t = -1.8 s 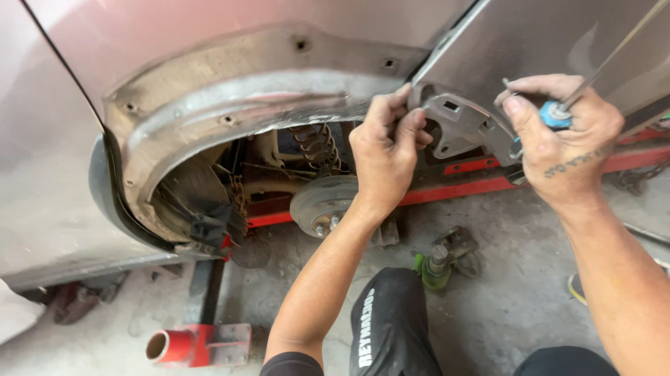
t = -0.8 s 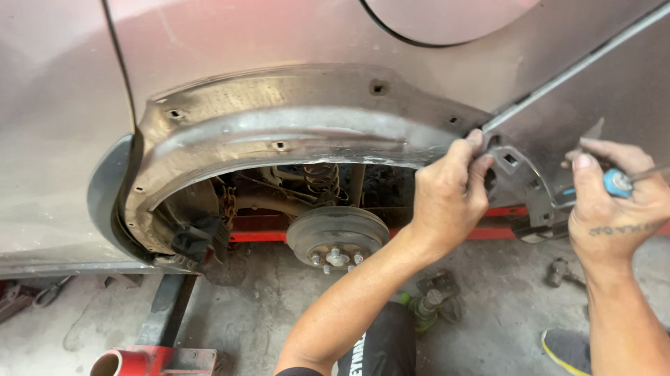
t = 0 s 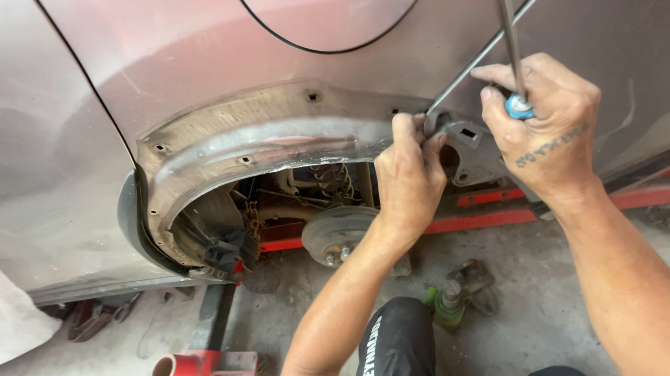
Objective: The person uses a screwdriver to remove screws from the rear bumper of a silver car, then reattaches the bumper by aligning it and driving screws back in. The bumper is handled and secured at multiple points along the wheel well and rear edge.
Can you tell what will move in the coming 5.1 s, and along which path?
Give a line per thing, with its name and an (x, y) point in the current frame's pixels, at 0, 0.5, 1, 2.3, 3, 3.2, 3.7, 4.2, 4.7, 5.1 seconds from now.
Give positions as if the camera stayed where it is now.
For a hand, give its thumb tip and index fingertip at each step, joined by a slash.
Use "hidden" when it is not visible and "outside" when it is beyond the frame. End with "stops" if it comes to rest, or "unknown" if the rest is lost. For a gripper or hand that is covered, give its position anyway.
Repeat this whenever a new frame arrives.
blue-handled screwdriver: (520, 102) (512, 97) (507, 97) (518, 123) (547, 233) (596, 277) (632, 331) (577, 328) outside outside
silver rear bumper: (612, 73) (577, 47) (605, 51) outside outside stops
small screw: hidden hidden hidden hidden (491, 220) (480, 170) (500, 170) (469, 153) (464, 187) (456, 197)
left hand: (439, 132)/(422, 122) (449, 132)/(433, 139) (440, 128)/(430, 132) (438, 133)/(412, 130) (478, 203)/(485, 198) (468, 164)/(476, 162) (483, 164)/(497, 162) (458, 156)/(479, 153) (455, 192)/(472, 195) (447, 198)/(459, 206)
right hand: (491, 87)/(484, 74) (478, 88)/(480, 80) (478, 89)/(485, 81) (480, 123)/(489, 103) (503, 237)/(515, 218) (578, 277)/(586, 244) (624, 340)/(615, 296) (585, 346)/(555, 289) outside/(591, 340) outside/(593, 342)

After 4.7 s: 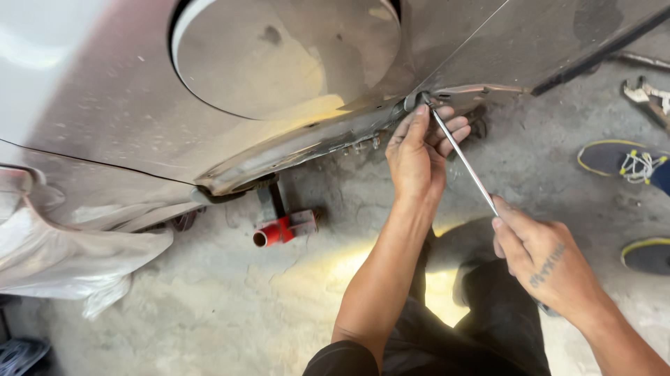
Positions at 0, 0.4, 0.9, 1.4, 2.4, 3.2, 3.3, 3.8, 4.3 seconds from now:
blue-handled screwdriver: (499, 218) (497, 226) (484, 221) (455, 228) (440, 242) (432, 237) (429, 236) (414, 235) (416, 234)
small screw: (427, 102) (422, 111) (414, 109) (399, 117) (389, 116) (386, 111) (384, 108) (380, 109) (380, 113)
left hand: (420, 110)/(434, 106) (415, 116)/(425, 117) (408, 115)/(417, 115) (393, 118)/(400, 117) (388, 116)/(397, 116) (392, 141)/(398, 146) (390, 142)/(399, 146) (386, 145)/(392, 149) (383, 144)/(390, 147)
right hand: (493, 223)/(489, 195) (491, 227)/(482, 204) (479, 223)/(467, 202) (453, 232)/(442, 205) (446, 271)/(458, 241) (435, 284)/(451, 260) (443, 270)/(448, 249) (422, 271)/(435, 249) (438, 264)/(425, 252)

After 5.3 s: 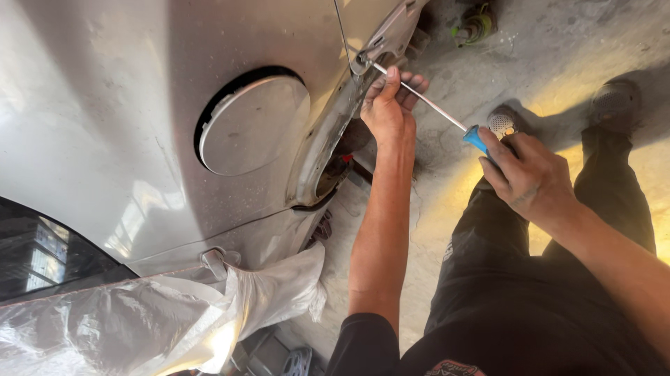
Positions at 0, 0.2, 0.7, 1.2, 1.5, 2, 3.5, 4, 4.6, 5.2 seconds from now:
blue-handled screwdriver: (468, 132) (473, 127) (482, 123) (490, 128) (508, 110) (550, 70) outside outside outside outside
silver rear bumper: (373, 15) (373, 15) (373, 15) outside (336, 3) (336, 14) outside outside outside outside
small screw: (365, 60) (362, 58) (363, 58) (372, 59) (381, 53) (412, 13) hidden hidden hidden hidden
left hand: (391, 70)/(394, 75) (364, 71)/(374, 71) (363, 68)/(377, 72) (369, 70)/(375, 73) (376, 59)/(385, 62) (388, 36)/(396, 43) outside outside (416, 6)/outside (433, 5)/outside
right hand: (485, 164)/(483, 133) (490, 152)/(487, 120) (503, 143)/(497, 111) (507, 143)/(504, 117) (530, 131)/(524, 99) (571, 93)/(567, 60) outside outside outside outside

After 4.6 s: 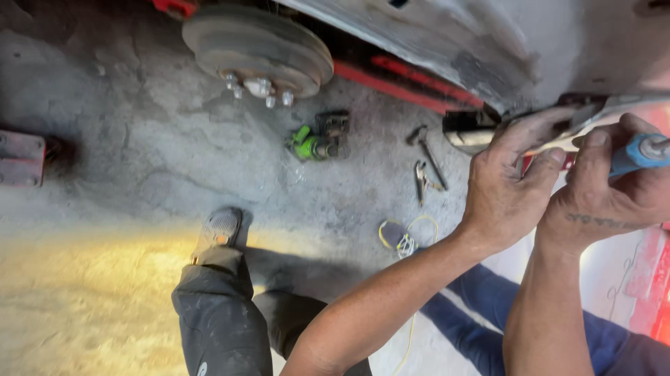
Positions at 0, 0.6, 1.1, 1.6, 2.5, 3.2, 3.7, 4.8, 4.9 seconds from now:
blue-handled screwdriver: (654, 148) outside (662, 132) (666, 144) outside outside (646, 155) (618, 153) (615, 143)
silver rear bumper: (618, 107) outside outside outside outside outside outside outside outside
left hand: (561, 149)/(563, 117) (578, 173)/(608, 91) (556, 175)/(594, 96) (568, 178)/(606, 93) (563, 190)/(595, 115) (542, 196)/(598, 119) (540, 180)/(603, 122) (575, 148)/(590, 123) (579, 138)/(587, 120)
right hand: (600, 147)/(608, 139) (623, 128)/(624, 125) (619, 128)/(623, 130) (621, 140)/(629, 136) (629, 138)/(634, 130) (637, 141)/(634, 140) (603, 144)/(631, 147) (599, 132)/(607, 133) (587, 126)/(601, 131)

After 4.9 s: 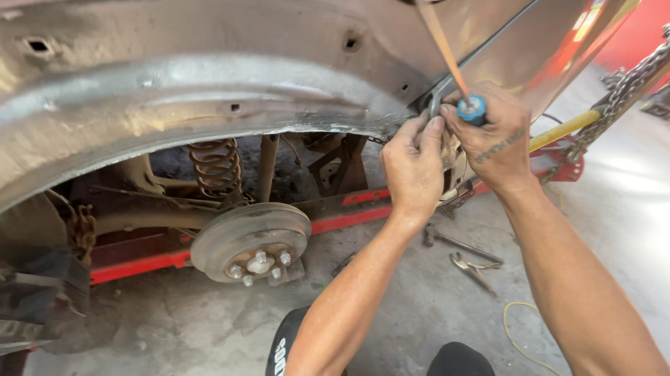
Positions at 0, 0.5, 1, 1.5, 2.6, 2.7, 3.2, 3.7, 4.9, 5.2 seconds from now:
blue-handled screwdriver: (470, 106) (460, 126) (466, 100) (472, 85) (487, 256) (487, 255) (515, 267) (520, 264) (519, 299) (506, 294)
silver rear bumper: (539, 61) (536, 95) (537, 91) (535, 93) (503, 123) stops
small screw: hidden hidden hidden hidden (411, 116) (412, 116) (429, 116) (429, 115) (424, 128) (418, 129)
left hand: (438, 117)/(436, 109) (418, 123)/(422, 121) (427, 121)/(428, 127) (425, 117)/(424, 130) (436, 151)/(441, 150) (437, 149)/(443, 149) (437, 144)/(448, 144) (449, 134)/(471, 140) (452, 148)/(473, 167) (446, 151)/(468, 158)
right hand: (444, 112)/(454, 107) (443, 120)/(443, 103) (446, 97)/(454, 99) (439, 92)/(450, 93) (476, 270)/(477, 224) (479, 270)/(479, 223) (557, 327)/(519, 242) (536, 321)/(522, 249) (505, 350)/(511, 313) (498, 354)/(505, 326)

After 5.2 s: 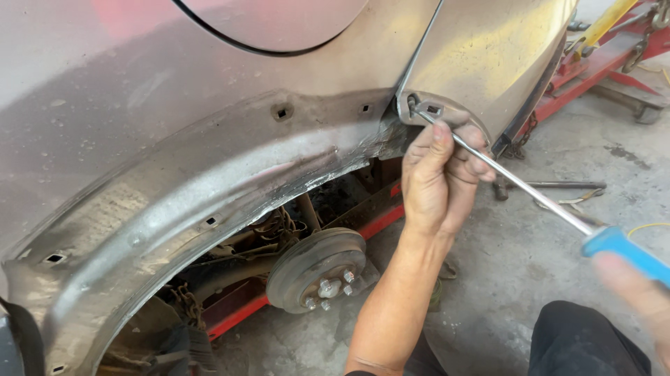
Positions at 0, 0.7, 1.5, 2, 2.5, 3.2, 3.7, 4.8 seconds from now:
blue-handled screwdriver: (594, 235) (536, 242) (502, 248) (501, 245) (524, 243) (459, 261) (459, 234) (420, 99)
silver rear bumper: (492, 63) (492, 63) (492, 63) (492, 63) (492, 63) (492, 63) (456, 87) (485, 39)
small screw: (412, 106) (393, 107) (415, 104) (421, 105) (433, 103) (408, 103) hidden hidden
left hand: (436, 129)/(463, 125) (420, 126)/(443, 122) (405, 146)/(425, 143) (400, 146)/(416, 140) (393, 135)/(406, 136) (450, 135)/(444, 136) (360, 115)/(365, 109) (389, 101)/(386, 109)
right hand: (604, 305)/(606, 271) (580, 311)/(578, 299) (533, 325)/(518, 305) (545, 333)/(541, 312) (551, 317)/(567, 297) (473, 279)/(454, 245) (466, 249)/(450, 223) (403, 98)/(404, 91)

